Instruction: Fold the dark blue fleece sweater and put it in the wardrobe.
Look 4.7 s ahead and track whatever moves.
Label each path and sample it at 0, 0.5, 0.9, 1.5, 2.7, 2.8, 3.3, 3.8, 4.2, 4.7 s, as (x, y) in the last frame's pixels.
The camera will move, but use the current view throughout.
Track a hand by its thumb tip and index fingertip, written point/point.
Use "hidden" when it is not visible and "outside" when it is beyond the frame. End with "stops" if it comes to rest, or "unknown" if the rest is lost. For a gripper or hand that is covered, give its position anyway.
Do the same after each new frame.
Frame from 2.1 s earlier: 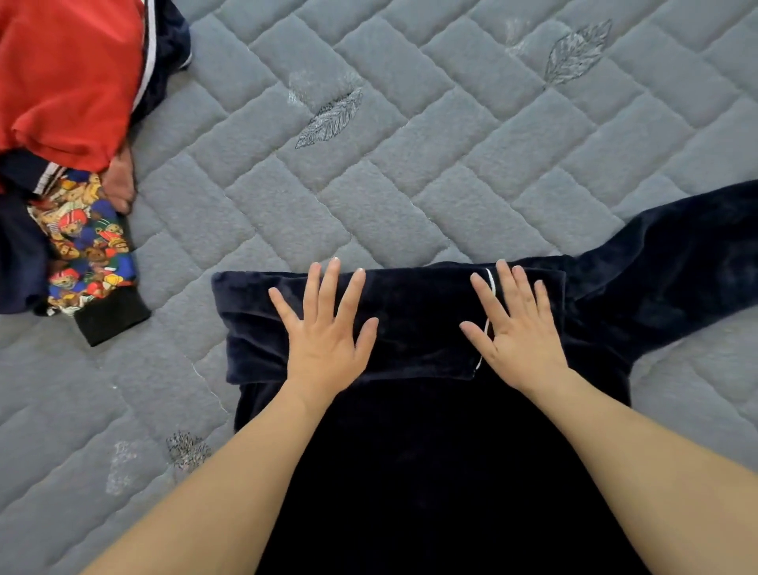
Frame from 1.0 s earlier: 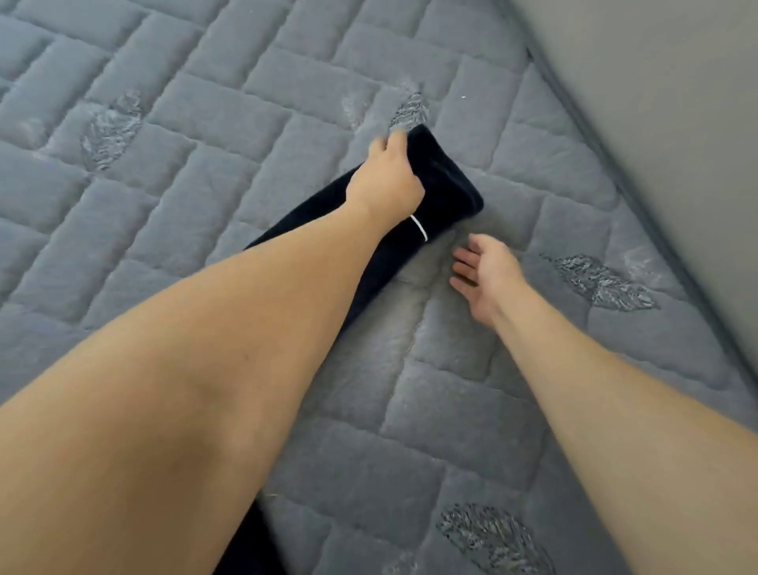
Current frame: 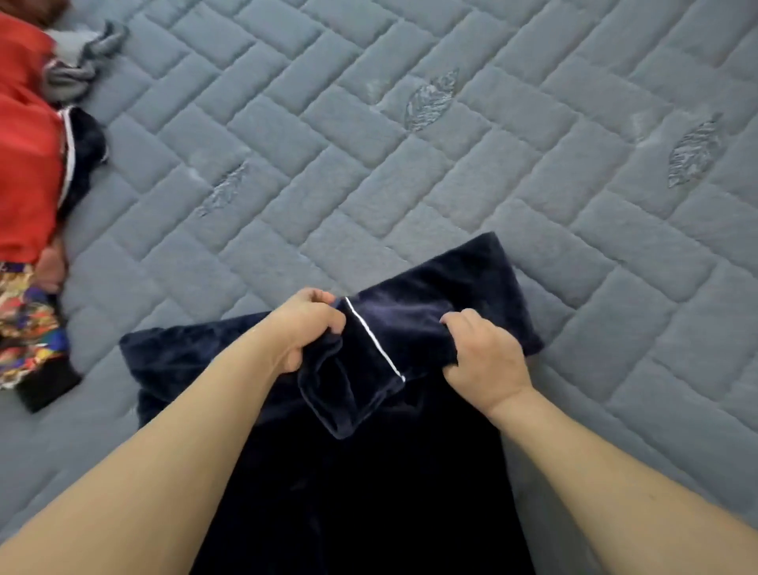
dark blue fleece sweater: (367, 433) (291, 442) (293, 428) (300, 364) (266, 401) (256, 362) (287, 327) (268, 276) (278, 289) (237, 308)
left hand: (335, 333)/(341, 309) (164, 347)/(121, 341) (149, 327)/(139, 323) (215, 302)/(209, 269) (152, 463)/(178, 466) (111, 429)/(137, 419) (161, 338)/(137, 320) (90, 223)/(93, 248) (124, 247)/(118, 278) (158, 319)/(173, 319)
right hand: (457, 368)/(451, 334) (360, 283)/(424, 257) (368, 272)/(414, 276) (344, 287)/(362, 247) (391, 426)/(373, 441) (429, 385)/(409, 370) (400, 307)/(458, 304) (397, 194)/(438, 175) (351, 233)/(388, 210) (134, 279)/(167, 251)

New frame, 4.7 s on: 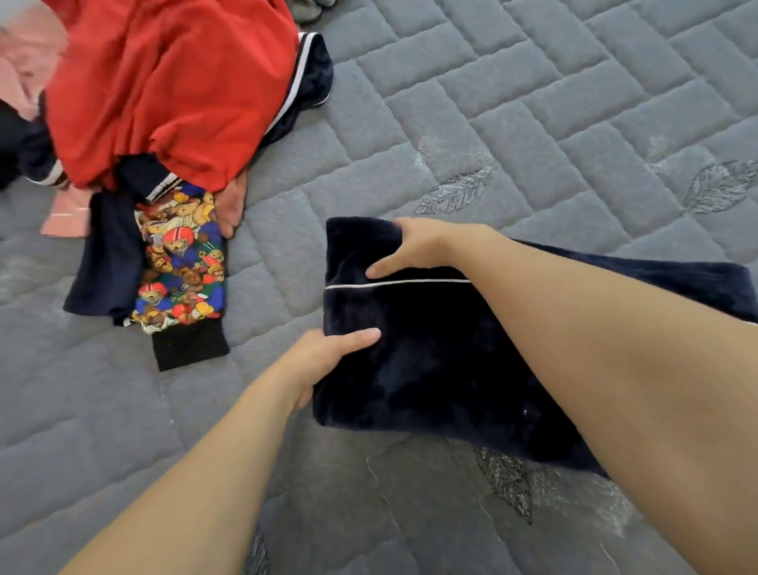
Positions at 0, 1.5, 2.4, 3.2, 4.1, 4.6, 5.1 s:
dark blue fleece sweater: (474, 356) (523, 438) (477, 406) (477, 416) (654, 515) outside hidden
left hand: (383, 335)/(377, 332) outside (432, 324)/(419, 339) (436, 324)/(417, 340) (748, 427)/(676, 441) unknown
right hand: (367, 275)/(378, 243) outside (534, 286)/(535, 297) (536, 292)/(535, 315) outside unknown

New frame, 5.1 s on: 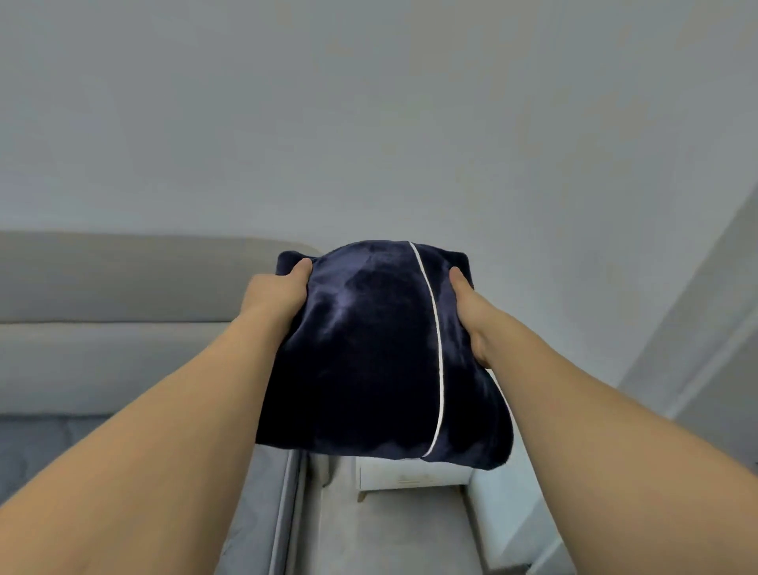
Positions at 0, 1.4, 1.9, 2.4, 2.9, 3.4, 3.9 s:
dark blue fleece sweater: (379, 356) outside outside outside outside outside outside
left hand: (308, 259)/(299, 291) outside outside outside outside outside unknown

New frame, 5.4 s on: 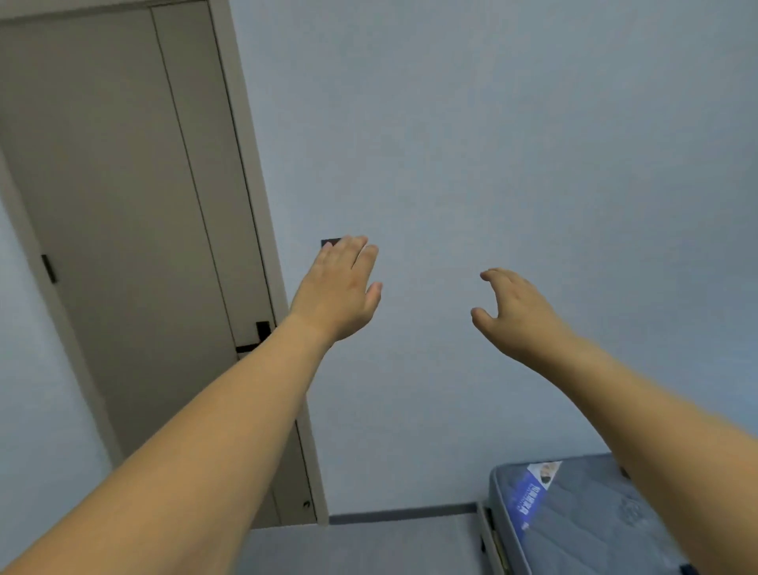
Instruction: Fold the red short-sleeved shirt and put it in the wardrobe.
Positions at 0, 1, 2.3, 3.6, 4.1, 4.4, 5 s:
left hand: (376, 281)/(369, 246) (634, 415)/(635, 404) outside outside outside outside outside
right hand: (477, 305)/(486, 270) (740, 468)/(754, 463) outside outside outside outside outside

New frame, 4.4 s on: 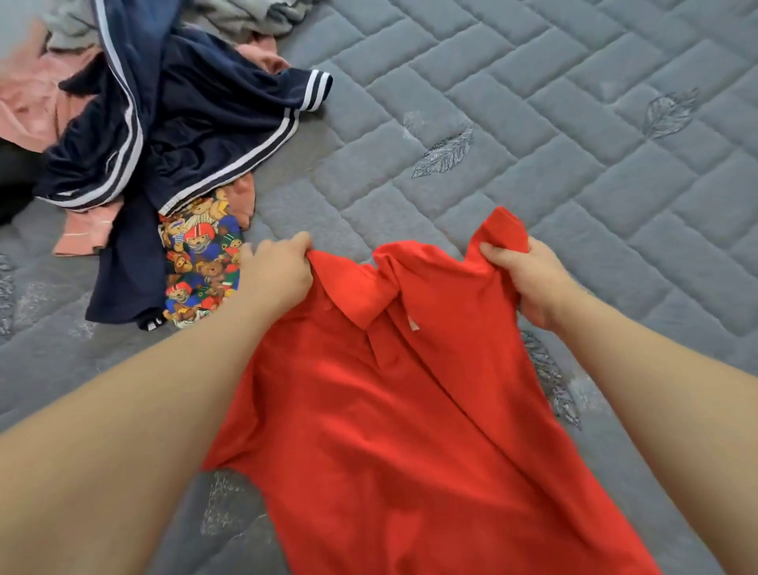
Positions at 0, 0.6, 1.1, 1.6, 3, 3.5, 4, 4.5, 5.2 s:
red short-sleeved polo shirt: (409, 427) (611, 312) (501, 235) (494, 218) (505, 132) (480, 219) (408, 373) (448, 358) (465, 242)
left hand: (296, 256)/(301, 252) (435, 232)/(410, 198) (418, 217)/(418, 194) (422, 190)/(401, 170) (429, 244)/(415, 213) (428, 241)/(409, 205) (283, 344)/(283, 361) (336, 362)/(329, 359) (432, 295)/(407, 273)
right hand: (476, 250)/(478, 245) (572, 235)/(612, 198) (490, 196)/(502, 190) (491, 182)/(501, 180) (465, 231)/(468, 200) (468, 226)/(472, 197) (318, 276)/(281, 259) (344, 268)/(318, 258) (420, 194)/(408, 189)

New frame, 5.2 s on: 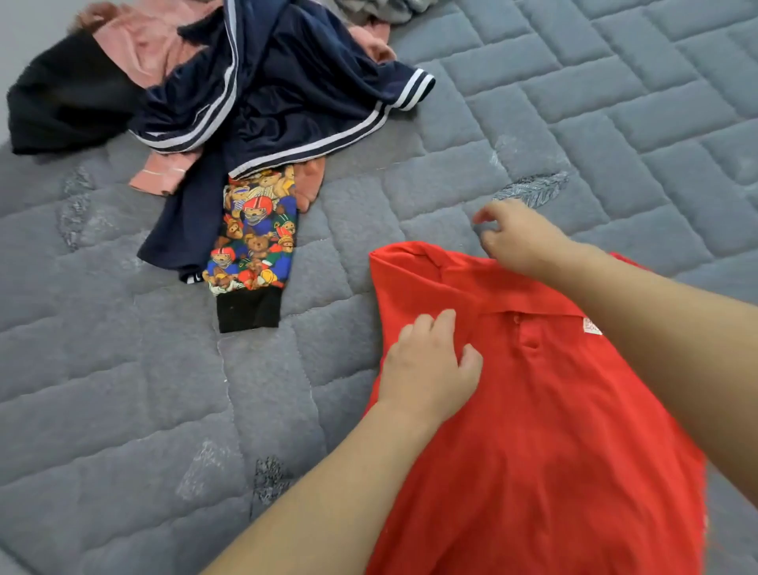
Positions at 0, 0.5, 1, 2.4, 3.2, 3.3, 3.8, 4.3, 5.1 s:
red short-sleeved polo shirt: (533, 427) (508, 411) (531, 424) (521, 480) (498, 473) (497, 444) (508, 454) outside (504, 467)
left hand: (467, 345)/(448, 310) (462, 324)/(449, 274) (460, 317)/(446, 270) (527, 408)/(543, 438) (435, 507)/(418, 492) (427, 444)/(404, 437) (403, 520)/(382, 482) outside (331, 494)/(329, 473)
right hand: (488, 232)/(476, 221) (511, 290)/(520, 256) (570, 283)/(580, 247) (585, 406)/(617, 374) (563, 552)/(561, 550) (584, 500)/(584, 495) (594, 573)/outside outside (515, 544)/(511, 534)

